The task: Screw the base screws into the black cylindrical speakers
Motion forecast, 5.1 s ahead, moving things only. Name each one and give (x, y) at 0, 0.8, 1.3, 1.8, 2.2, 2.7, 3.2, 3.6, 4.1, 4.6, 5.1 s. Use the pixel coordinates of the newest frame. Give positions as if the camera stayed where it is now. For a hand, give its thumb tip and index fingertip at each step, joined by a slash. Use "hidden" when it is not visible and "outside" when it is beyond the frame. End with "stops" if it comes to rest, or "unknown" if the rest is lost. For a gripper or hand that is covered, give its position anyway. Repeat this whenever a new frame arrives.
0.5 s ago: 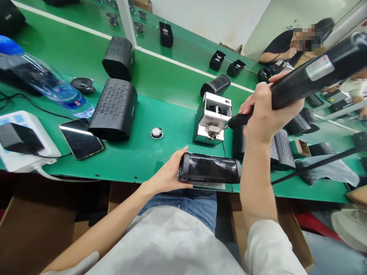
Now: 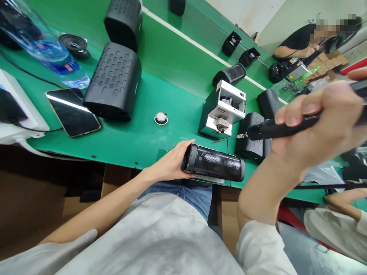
black electric screwdriver: (321, 115) (258, 98) (260, 101) (332, 107) (319, 89) (312, 101) (303, 126) (274, 120) (276, 120) (335, 95) (330, 106)
right hand: (333, 88)/(348, 78) (222, 95)/(232, 93) (219, 100)/(229, 102) (347, 75)/(354, 79) (302, 78)/(314, 75) (306, 84)/(320, 78) (306, 95)/(313, 110) (242, 117)/(257, 111) (241, 118)/(252, 117) (322, 76)/(334, 77) (306, 96)/(322, 89)

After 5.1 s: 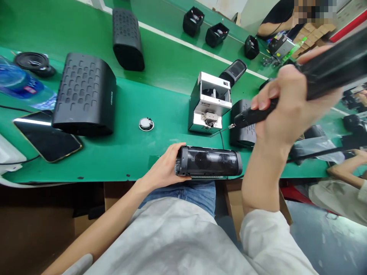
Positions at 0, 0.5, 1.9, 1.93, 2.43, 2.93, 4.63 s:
black electric screwdriver: (310, 82) (333, 122) (325, 95) (321, 86) (305, 69) (359, 134) (346, 81)
right hand: (283, 75)/(299, 64) (334, 100)/(354, 94) (335, 58)/(350, 53) (335, 58)/(350, 53) (275, 70)/(292, 60) outside (346, 57)/(357, 60)

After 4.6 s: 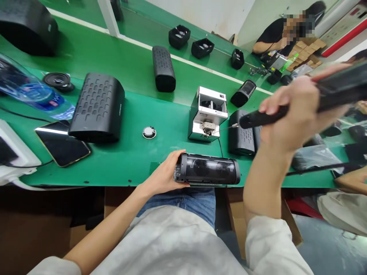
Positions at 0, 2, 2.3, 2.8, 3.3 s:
black electric screwdriver: (313, 98) (200, 179) (213, 189) (216, 194) (291, 98)
right hand: (308, 80)/(319, 81) (183, 167)/(199, 159) (187, 178)/(205, 173) (187, 180)/(200, 177) (281, 82)/(290, 83)

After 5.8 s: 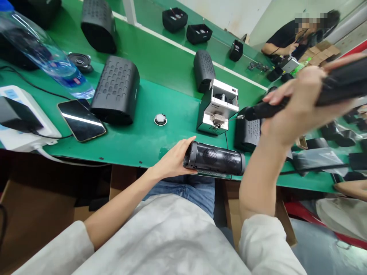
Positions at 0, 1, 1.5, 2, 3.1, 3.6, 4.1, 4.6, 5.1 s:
black electric screwdriver: (315, 92) (343, 200) (322, 187) (305, 176) (314, 75) (333, 82) (351, 88) (307, 76) (305, 70)
right hand: (305, 69)/(317, 68) outside/(366, 204) unknown

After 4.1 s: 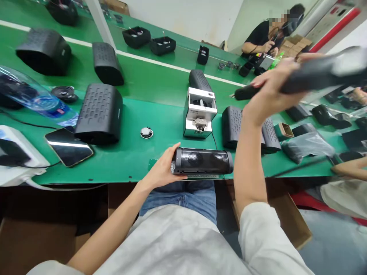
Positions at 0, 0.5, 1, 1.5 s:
black electric screwdriver: (295, 80) (253, 77) (249, 73) (329, 181)
right hand: (278, 52)/(290, 55) (227, 64)/(237, 73) (220, 61)/(235, 71) (332, 154)/(342, 179)

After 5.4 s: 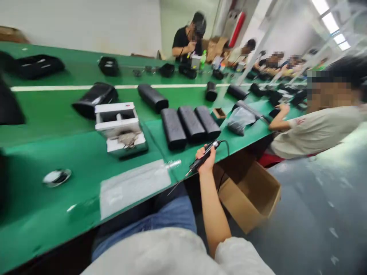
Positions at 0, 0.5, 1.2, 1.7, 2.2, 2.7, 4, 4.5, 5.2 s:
black electric screwdriver: hidden (232, 164) (115, 88) (99, 84) (58, 100) outside outside (93, 82) (54, 112)
black cylindrical speaker: hidden (139, 166) (140, 181) (136, 180) (134, 182) (139, 183) stops

